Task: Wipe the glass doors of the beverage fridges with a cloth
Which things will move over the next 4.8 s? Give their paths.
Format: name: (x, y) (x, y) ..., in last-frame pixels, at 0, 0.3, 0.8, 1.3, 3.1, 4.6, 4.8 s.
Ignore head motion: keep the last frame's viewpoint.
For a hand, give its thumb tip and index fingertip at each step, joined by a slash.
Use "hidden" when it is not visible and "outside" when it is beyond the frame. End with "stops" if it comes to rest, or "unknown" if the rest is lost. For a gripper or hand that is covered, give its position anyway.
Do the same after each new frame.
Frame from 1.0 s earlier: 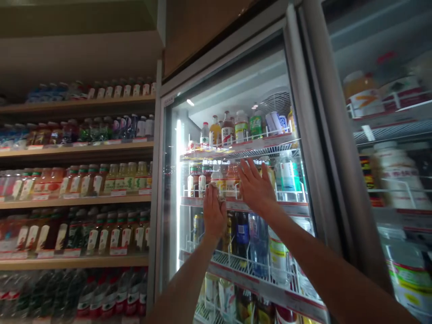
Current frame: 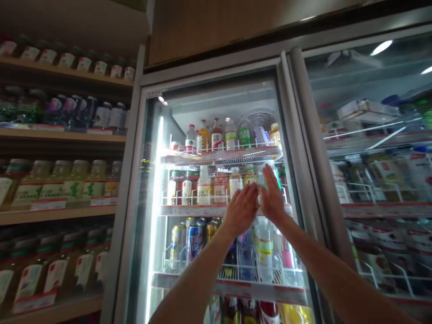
small beige cloth: (257, 197) (207, 180) (209, 164) (256, 169) (235, 214) (249, 270) (260, 192)
left hand: (245, 201)/(248, 185) (215, 182)/(209, 169) (221, 166)/(214, 153) (221, 206)/(209, 184) (202, 293)/(193, 266) (220, 258)/(209, 236) (212, 256)/(207, 234)
right hand: (263, 188)/(266, 168) (272, 195)/(274, 176) (276, 202)/(274, 180) (249, 183)/(245, 171) (235, 237)/(229, 220) (256, 278)/(239, 268) (249, 226)/(242, 208)

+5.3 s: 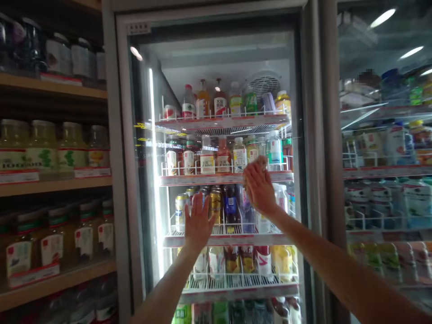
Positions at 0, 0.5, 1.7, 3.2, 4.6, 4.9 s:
small beige cloth: (257, 167) (257, 191) (266, 194) (252, 201) (183, 162) (220, 151)
left hand: (214, 213)/(208, 196) (211, 215)/(207, 199) (211, 215)/(207, 199) (245, 222)/(244, 202) (191, 172)/(190, 158) (218, 161)/(218, 146)
right hand: (247, 192)/(242, 176) (255, 205)/(249, 191) (257, 210)/(255, 195) (250, 217)/(254, 197) (249, 169)/(250, 152) (249, 170)/(250, 154)

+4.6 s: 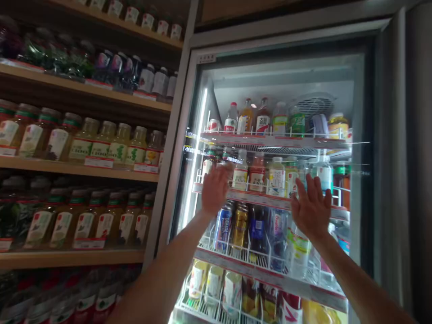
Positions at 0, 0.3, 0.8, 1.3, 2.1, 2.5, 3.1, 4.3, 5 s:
small beige cloth: (223, 174) (261, 169) (257, 160) (252, 157) (300, 152) (287, 132) (245, 154) (219, 164) (229, 191)
left hand: (228, 185)/(229, 171) (257, 179)/(260, 164) (249, 166)/(255, 153) (246, 162)/(250, 151) (302, 166)/(310, 153) (306, 147)/(309, 132) (251, 164)/(252, 150) (222, 174)/(225, 161) (227, 202)/(231, 187)
right hand: (292, 194)/(297, 176) (293, 197)/(297, 178) (292, 196)/(297, 178) (298, 196)/(300, 178) (347, 193)/(362, 171) (374, 192)/(394, 167) (309, 178)/(312, 159) (295, 185)/(302, 166) (292, 188)/(300, 170)

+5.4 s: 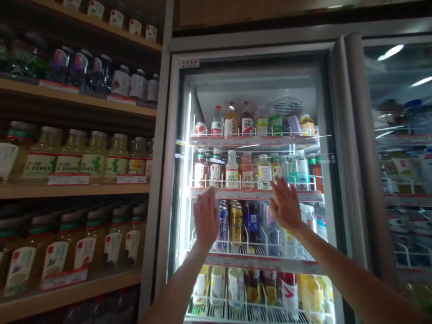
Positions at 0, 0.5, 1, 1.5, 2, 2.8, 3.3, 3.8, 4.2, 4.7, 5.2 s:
small beige cloth: (209, 198) (243, 198) (289, 184) (297, 163) (268, 147) (220, 150) (234, 162) (261, 181) (250, 181) (260, 214) (225, 225)
left hand: (215, 212)/(215, 197) (244, 209)/(248, 194) (280, 188)/(288, 175) (292, 167)/(300, 155) (267, 154)/(270, 143) (225, 155)/(223, 143) (234, 171)/(234, 159) (257, 186)/(261, 173) (251, 192)/(251, 177) (256, 221)/(260, 206) (223, 236)/(225, 221)
right hand: (269, 198)/(268, 181) (276, 204)/(274, 187) (312, 196)/(318, 178) (317, 172)/(322, 153) (296, 160)/(295, 144) (275, 163)/(274, 148) (272, 168)/(269, 153) (275, 178)/(271, 163) (289, 188)/(288, 172) (279, 208)/(276, 190) (274, 224)/(270, 206)

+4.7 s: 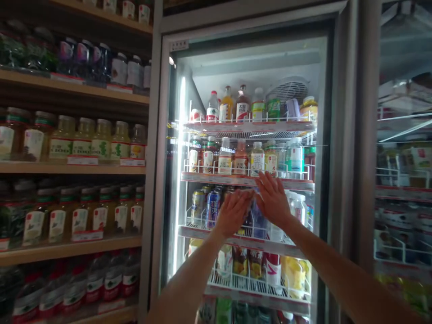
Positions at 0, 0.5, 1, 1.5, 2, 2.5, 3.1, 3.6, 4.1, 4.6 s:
small beige cloth: (242, 199) (209, 207) (219, 222) (235, 179) (314, 133) (311, 126) (307, 184) (276, 183) (241, 204) (244, 232)
left hand: (237, 205)/(241, 191) (208, 216)/(209, 204) (215, 229)/(221, 217) (226, 194)/(214, 172) (210, 184)/(196, 167) (209, 184)/(196, 166) (219, 207)/(211, 187) (219, 222)/(215, 202) (200, 225)/(209, 209) (197, 234)/(205, 218)
right hand: (259, 194)/(256, 177) (252, 209)/(247, 192) (242, 213)/(235, 195) (228, 196)/(223, 181) (296, 134)/(298, 121) (289, 129)/(294, 115) (295, 201)/(297, 185) (270, 200)/(264, 186) (241, 221)/(234, 211) (253, 235)/(243, 234)

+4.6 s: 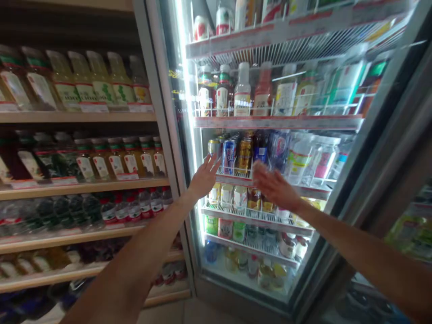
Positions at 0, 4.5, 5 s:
glass fridge door with silver frame: (255, 153) (255, 153) (197, 199)

